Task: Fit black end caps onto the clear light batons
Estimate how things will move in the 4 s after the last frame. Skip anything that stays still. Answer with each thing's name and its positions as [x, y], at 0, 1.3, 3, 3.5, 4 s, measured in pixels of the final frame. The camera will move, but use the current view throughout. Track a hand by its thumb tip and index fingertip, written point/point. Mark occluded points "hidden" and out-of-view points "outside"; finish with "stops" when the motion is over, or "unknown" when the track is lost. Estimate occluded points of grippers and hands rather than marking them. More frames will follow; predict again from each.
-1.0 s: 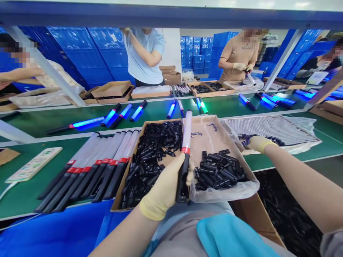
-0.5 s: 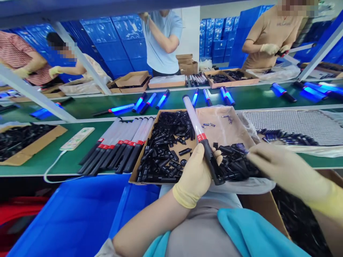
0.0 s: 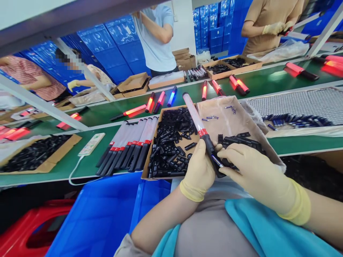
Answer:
clear light baton with black handle: [203, 133] [211, 134] [206, 136] [209, 136] [168, 141]
small blue battery: hidden hidden hidden [215, 158] [177, 163]
left hand: [203, 138]/[211, 141] [210, 135]/[221, 142] [206, 138]/[209, 145] [209, 134]/[214, 135] [169, 138]/[177, 137]
right hand: [221, 164]/[220, 163] [267, 122]/[277, 124] [266, 123]/[268, 126] [230, 149]/[224, 155] [195, 149]/[184, 148]

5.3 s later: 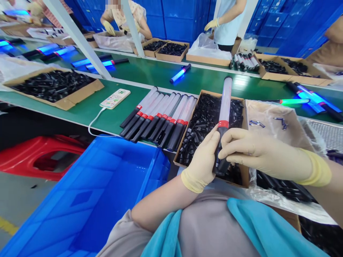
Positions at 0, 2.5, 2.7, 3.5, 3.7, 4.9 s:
clear light baton with black handle: [223, 126] [308, 75] stops
clear light baton with black handle: hidden [205, 86] [262, 119] [297, 138] [294, 136] [280, 131]
small blue battery: hidden hidden hidden [300, 173] [295, 172] [285, 166]
left hand: [222, 132]/[226, 126] [194, 108]/[203, 107] [250, 137]/[264, 138] [302, 159]/[306, 160] [298, 158]/[302, 160] [284, 149]/[291, 148]
right hand: [225, 157]/[219, 161] [319, 152]/[326, 156] [327, 153]/[335, 159] [308, 183]/[304, 182] [300, 180]/[294, 178] [298, 184]/[287, 167]

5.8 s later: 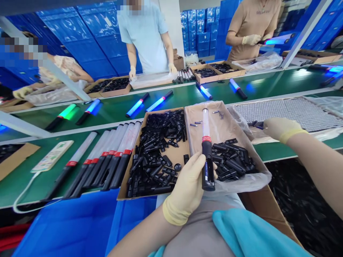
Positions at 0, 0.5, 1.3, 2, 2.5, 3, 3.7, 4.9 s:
clear light baton with black handle: [206, 143] [210, 150] [206, 146] [209, 145] [208, 146] [208, 145] [209, 144] [203, 146]
left hand: [206, 154]/[211, 155] [212, 154]/[218, 148] [201, 152]/[206, 143] [203, 151]/[209, 143] [201, 152]/[207, 144] [201, 151]/[207, 145] [201, 151]/[208, 145] [206, 155]/[206, 140]
right hand: [260, 130]/[264, 133] [226, 171]/[211, 168] [262, 129]/[268, 131] [278, 126]/[281, 133] [279, 129]/[276, 131] [271, 126]/[268, 128] [265, 126]/[264, 125] [209, 161]/[212, 165]

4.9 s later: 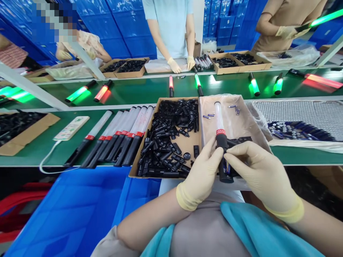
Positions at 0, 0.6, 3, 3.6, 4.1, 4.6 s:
clear light baton with black handle: [221, 137] hidden [183, 127] [183, 125] [182, 125] [192, 125]
black battery cover: hidden hidden [179, 152] [196, 155] [195, 155] [170, 153]
right hand: [227, 153]/[228, 157] [195, 143]/[191, 141] [171, 151]/[172, 140] [218, 146]/[217, 142] [199, 152]/[196, 154] [173, 152]/[169, 138]

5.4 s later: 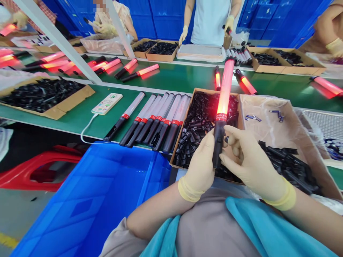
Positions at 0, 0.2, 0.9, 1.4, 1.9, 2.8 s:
clear light baton with black handle: [221, 118] [212, 113] [235, 95] [251, 84] stops
clear light baton with black handle: [125, 117] [125, 117] [125, 117] [119, 117] [162, 90] [274, 140]
left hand: [215, 135]/[223, 127] [217, 134]/[220, 134] [180, 130]/[180, 151] [124, 122]/[114, 124] [179, 108]/[170, 111] [278, 143]/[291, 151]

